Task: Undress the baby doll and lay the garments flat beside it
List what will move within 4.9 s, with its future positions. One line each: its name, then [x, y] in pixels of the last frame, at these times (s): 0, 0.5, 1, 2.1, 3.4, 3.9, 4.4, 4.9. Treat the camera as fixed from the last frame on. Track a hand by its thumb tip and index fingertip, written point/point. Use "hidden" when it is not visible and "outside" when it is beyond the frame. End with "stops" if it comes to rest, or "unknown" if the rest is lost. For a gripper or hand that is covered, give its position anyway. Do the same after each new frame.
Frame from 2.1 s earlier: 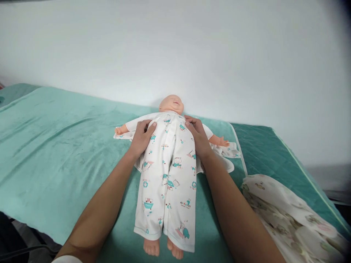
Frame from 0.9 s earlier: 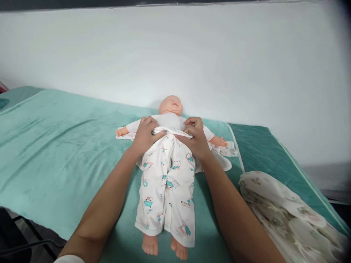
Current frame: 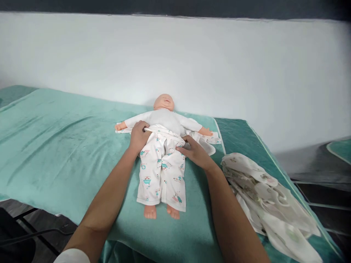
white baby pants with teal print: [163, 167] [164, 171] [163, 173] [162, 164] [161, 170] [161, 170] [159, 171] [159, 180]
left hand: [148, 131]/[148, 131] [151, 149]/[148, 152] [155, 151]/[148, 149] [152, 145]/[148, 146] [148, 163]/[145, 163] [148, 159]/[146, 157] [147, 160]/[146, 158] [144, 185]/[141, 189]
right hand: [175, 147]/[180, 144] [181, 142]/[185, 143] [180, 145]/[183, 144] [174, 142]/[182, 144] [175, 157]/[182, 161] [175, 159]/[179, 163] [161, 217]/[172, 168] [162, 206]/[171, 183]

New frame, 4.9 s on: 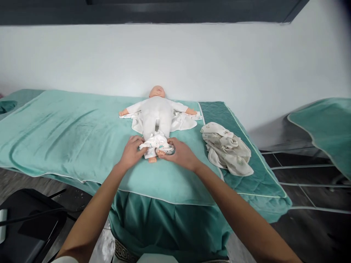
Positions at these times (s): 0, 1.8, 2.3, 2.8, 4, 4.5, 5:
baby doll: [157, 114] [157, 114] [157, 114] [157, 114] [157, 113] [116, 109] [107, 109]
white baby pants with teal print: [157, 145] [170, 129] [150, 121] [134, 127] [132, 151] stops
left hand: [147, 146]/[145, 149] [139, 102]/[119, 106] [137, 75]/[133, 49] [124, 118]/[123, 113] [148, 106]/[152, 110] [101, 102]/[106, 110] [95, 110]/[94, 113]
right hand: [160, 155]/[165, 144] [193, 101]/[204, 104] [135, 87]/[159, 88] [133, 115]/[139, 121] [154, 94]/[162, 92] [117, 92]/[122, 90] [133, 94]/[136, 103]

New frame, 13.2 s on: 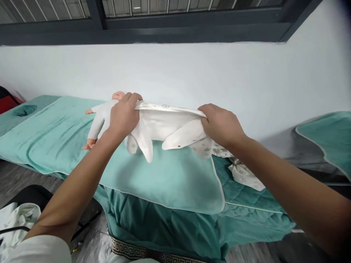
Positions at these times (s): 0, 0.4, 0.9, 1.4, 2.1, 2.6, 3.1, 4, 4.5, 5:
cream baby shirt with olive print: [167, 128] [163, 131] [160, 137] [177, 134] [171, 143] [169, 141] [169, 138] [169, 139] [172, 137] [169, 134]
left hand: [134, 109]/[144, 103] [147, 107]/[156, 102] [147, 114]/[151, 109] [140, 118]/[143, 117] [151, 126]/[150, 121] [157, 128]/[155, 122] [158, 124]/[158, 122] [158, 126]/[156, 123] [151, 122]/[154, 120] [136, 128]/[134, 128]
right hand: [207, 118]/[197, 115] [196, 121]/[190, 116] [193, 126]/[185, 125] [218, 124]/[207, 121] [192, 129]/[191, 122] [174, 129]/[178, 122] [173, 127]/[175, 123] [168, 120]/[166, 115] unknown

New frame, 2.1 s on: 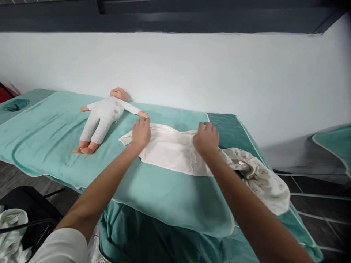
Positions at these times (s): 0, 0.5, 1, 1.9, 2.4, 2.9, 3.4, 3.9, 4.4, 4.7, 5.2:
cream baby shirt with olive print: [173, 150] [170, 146] [170, 142] [171, 143] [174, 142] [171, 138] [174, 141] stops
left hand: [150, 129]/[150, 123] [158, 131]/[155, 124] [159, 126]/[159, 123] [159, 128]/[157, 125] [152, 124]/[154, 122] [134, 130]/[133, 130] [129, 120]/[130, 119] [129, 129]/[133, 125] [122, 122]/[127, 117] [127, 122]/[122, 123] [121, 122]/[124, 118]
right hand: [197, 134]/[196, 126] [177, 133]/[181, 125] [175, 130]/[178, 125] [170, 125]/[169, 117] unknown

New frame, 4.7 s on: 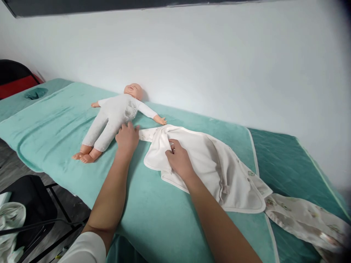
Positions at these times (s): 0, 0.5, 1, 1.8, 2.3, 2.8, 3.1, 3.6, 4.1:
cream baby shirt with olive print: [200, 165] [200, 165] [201, 164] [210, 162] [196, 165] [196, 165] [198, 165] [194, 165] [193, 164]
left hand: [139, 127]/[133, 127] [131, 126]/[135, 121] [164, 137]/[158, 143] [188, 178]/[204, 167] [174, 178]/[175, 158] [152, 171]/[160, 172] [165, 172]/[170, 172] [137, 158]/[135, 156] [148, 165]/[153, 158]
right hand: [169, 151]/[166, 143] [167, 150]/[165, 144] [167, 146]/[162, 146] [181, 139]/[183, 134] [192, 136]/[190, 138] [189, 141]/[188, 136] [185, 137]/[187, 142] [168, 126]/[168, 128] [211, 156]/[208, 147]

